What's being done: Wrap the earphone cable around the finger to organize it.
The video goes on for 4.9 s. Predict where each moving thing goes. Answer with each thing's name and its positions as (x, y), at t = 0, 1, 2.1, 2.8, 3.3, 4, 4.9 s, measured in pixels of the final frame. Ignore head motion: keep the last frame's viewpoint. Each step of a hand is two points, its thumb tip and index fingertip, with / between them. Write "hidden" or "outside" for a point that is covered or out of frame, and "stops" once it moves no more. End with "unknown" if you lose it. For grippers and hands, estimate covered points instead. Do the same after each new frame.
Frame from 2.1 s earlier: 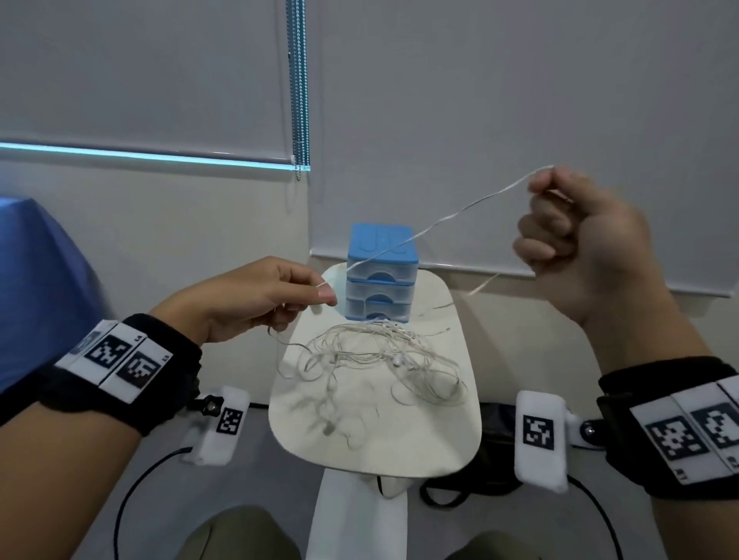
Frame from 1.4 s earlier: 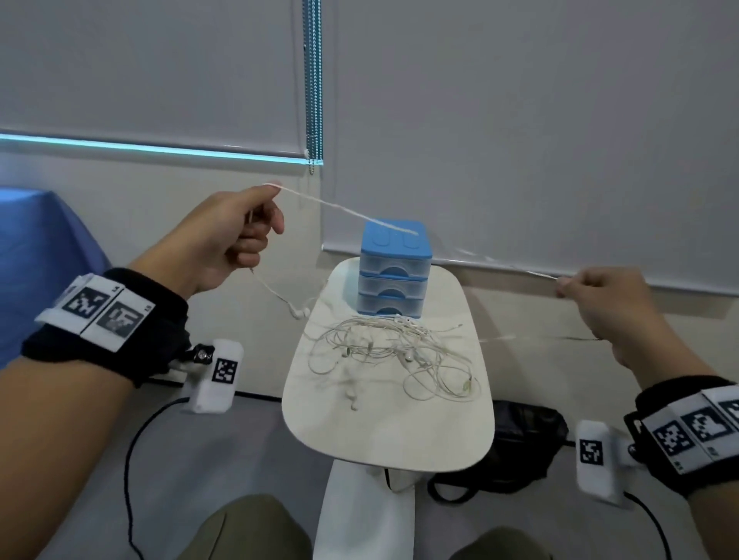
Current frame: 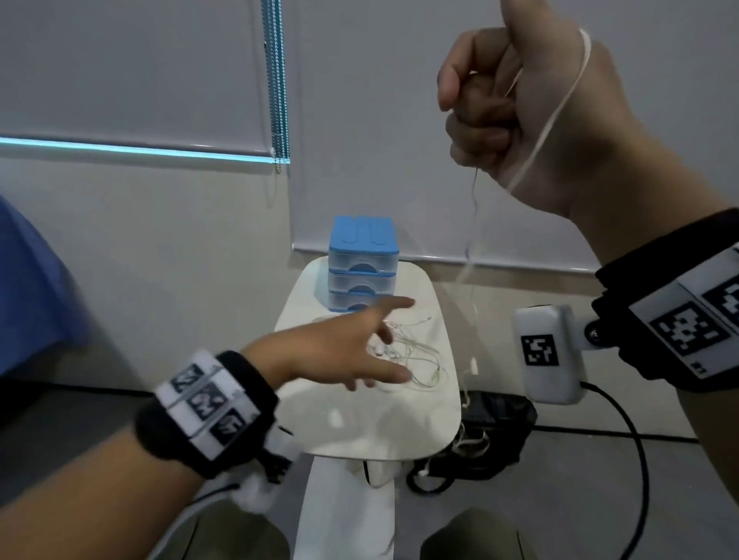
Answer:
white wired earphones: (508, 191) (385, 309) (378, 325) (410, 299) (389, 302) (356, 344) (361, 347)
left hand: (407, 373)/(416, 312) (377, 289)/(383, 270) (383, 286)/(386, 315) (404, 257)/(413, 269) (402, 275)/(401, 294) (359, 342)/(355, 355) (390, 317)/(391, 336)
right hand: (497, 7)/(456, 103) (436, 331)/(421, 309) (424, 221)/(409, 246) (394, 221)/(380, 236) (434, 175)/(420, 194) (576, 293)/(560, 288) (383, 303)/(372, 334)

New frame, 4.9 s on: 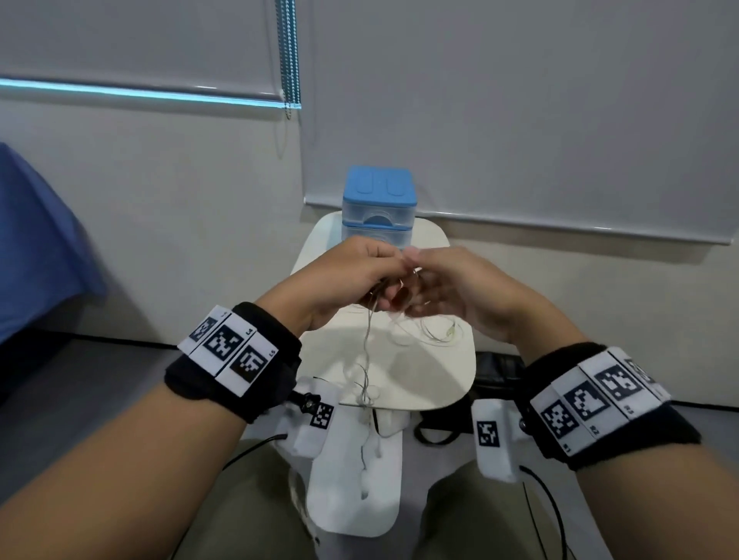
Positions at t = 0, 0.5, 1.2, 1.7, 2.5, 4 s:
white wired earphones: (379, 298) (367, 286) (376, 307) (385, 310) (424, 327) (438, 304)
left hand: (409, 267)/(410, 288) (354, 291)/(357, 309) (341, 317)/(350, 304) (369, 279)/(368, 255) (396, 344)/(390, 330) (414, 314)/(409, 342)
right hand: (402, 252)/(390, 284) (455, 236)/(478, 251) (523, 242)/(536, 261) (378, 295)/(388, 296) (397, 263)/(395, 276) (475, 166)/(465, 194)

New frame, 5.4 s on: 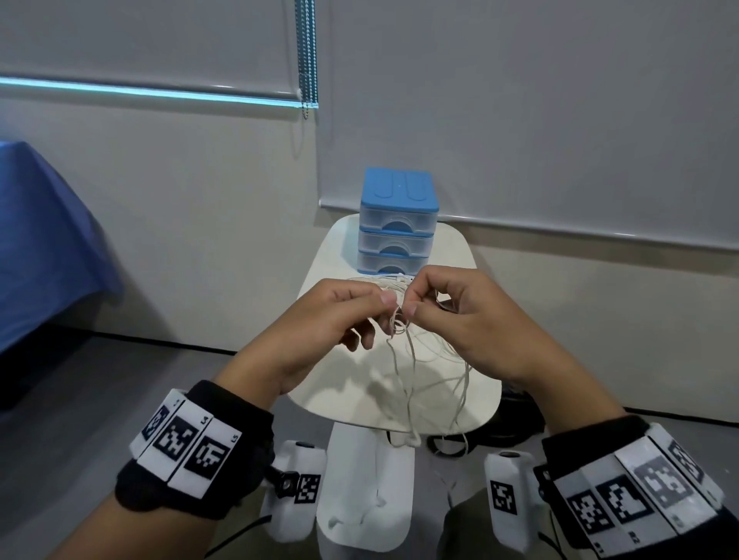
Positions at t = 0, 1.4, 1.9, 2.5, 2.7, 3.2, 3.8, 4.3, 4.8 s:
white wired earphones: (404, 335) (407, 330) (419, 342) (464, 303) (458, 294) (452, 280) (460, 289) (475, 292) (468, 308)
left hand: (391, 303)/(388, 328) (398, 271)/(395, 281) (415, 280)/(414, 294) (400, 310)/(383, 309) (387, 297)/(372, 294) (385, 299)/(380, 301) (405, 301)/(395, 306) (398, 272)/(404, 294) (424, 342)/(441, 310)
right hand: (404, 307)/(414, 320) (396, 287)/(402, 304) (414, 310)/(421, 323) (500, 273)/(503, 277) (496, 268)/(496, 271) (491, 219)/(470, 165) (467, 236)/(451, 243) (472, 214)/(449, 220) (419, 226)/(402, 243)

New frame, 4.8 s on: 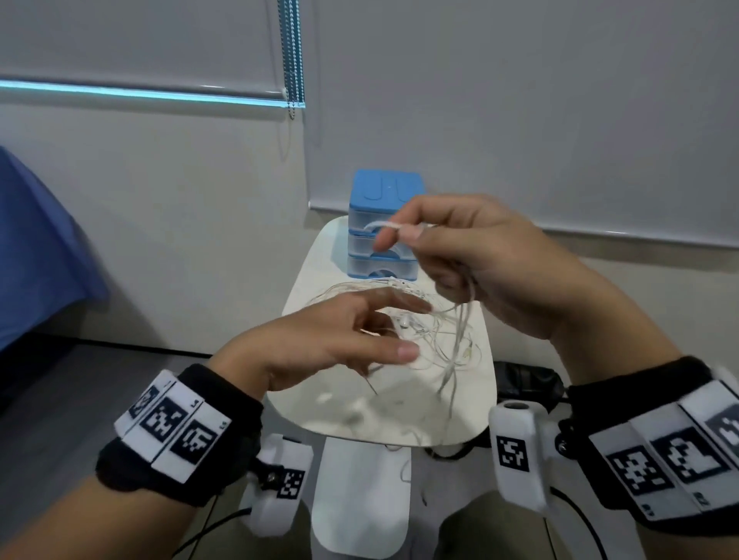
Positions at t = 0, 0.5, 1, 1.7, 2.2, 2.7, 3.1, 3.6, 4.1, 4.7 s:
white wired earphones: (460, 318) (367, 255) (336, 214) (317, 298) (340, 300) (351, 279) (400, 159) (359, 176) (465, 169) (410, 169)
left hand: (413, 354)/(432, 318) (370, 236)/(382, 268) (315, 168)/(334, 194) (278, 327)/(280, 322) (349, 287)/(359, 257) (376, 250)/(389, 273) (400, 182)/(402, 225) (337, 159)/(330, 192) (440, 160)/(461, 196) (398, 159)/(390, 189)
right hand: (406, 232)/(388, 250) (436, 278)/(423, 265) (372, 376)/(367, 367) (399, 261)/(404, 289) (324, 210)/(344, 266) (361, 198)/(398, 231) (469, 25)/outside (619, 301)/(614, 271) (506, 208)/(474, 225) (476, 157)/(460, 202)

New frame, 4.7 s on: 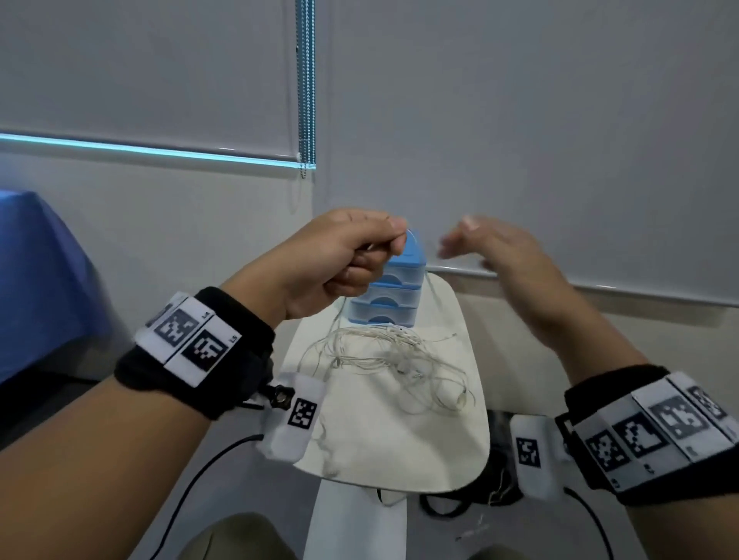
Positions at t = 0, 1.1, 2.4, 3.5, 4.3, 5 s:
white wired earphones: (406, 237) (421, 225) (404, 256) (375, 253) (384, 267) (381, 317)
left hand: (396, 227)/(389, 253) (390, 222)/(363, 259) (391, 253)/(418, 275) (387, 217)/(419, 215) (392, 254)/(406, 261) (400, 280)/(401, 301)
right hand: (461, 227)/(450, 261) (445, 220)/(455, 256) (428, 219)/(446, 257) (412, 253)/(416, 289) (386, 297)/(394, 318) (394, 304)/(413, 321)

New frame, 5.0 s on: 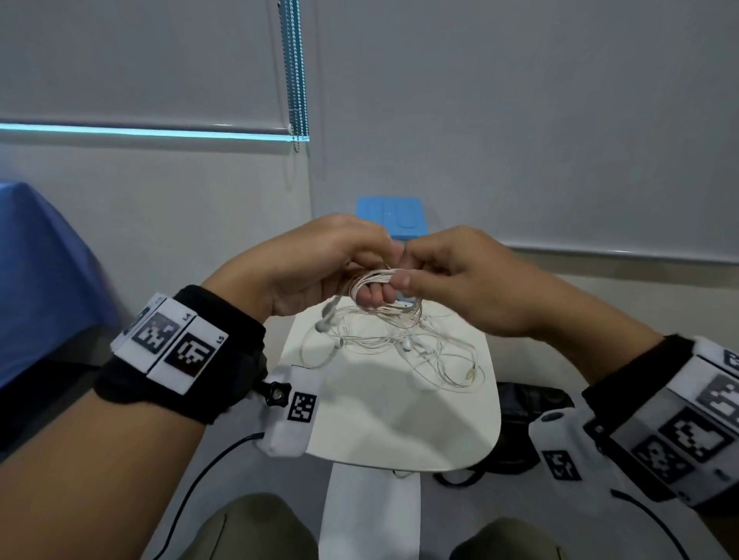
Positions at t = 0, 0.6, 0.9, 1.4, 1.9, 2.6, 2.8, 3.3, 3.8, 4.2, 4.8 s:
white wired earphones: (379, 294) (414, 287) (401, 278) (403, 276) (406, 279) (397, 273) (393, 277) (401, 279) (399, 289) (375, 304) (374, 350)
left hand: (398, 253)/(400, 277) (412, 261)/(415, 260) (404, 247)/(395, 249) (415, 243)/(413, 261) (415, 249)/(413, 260) (414, 254)/(420, 251) (403, 254)/(399, 268) (403, 249)/(401, 258) (399, 261)/(404, 267) (369, 279)/(379, 279) (367, 349)/(374, 339)
right hand: (393, 280)/(414, 297) (418, 259)/(413, 261) (405, 270)/(401, 234) (413, 279)/(404, 228) (421, 254)/(420, 252) (411, 267)/(417, 233) (419, 279)/(414, 250) (411, 262)/(415, 259) (407, 274)/(425, 255) (398, 318)/(399, 294) (395, 365)/(403, 361)

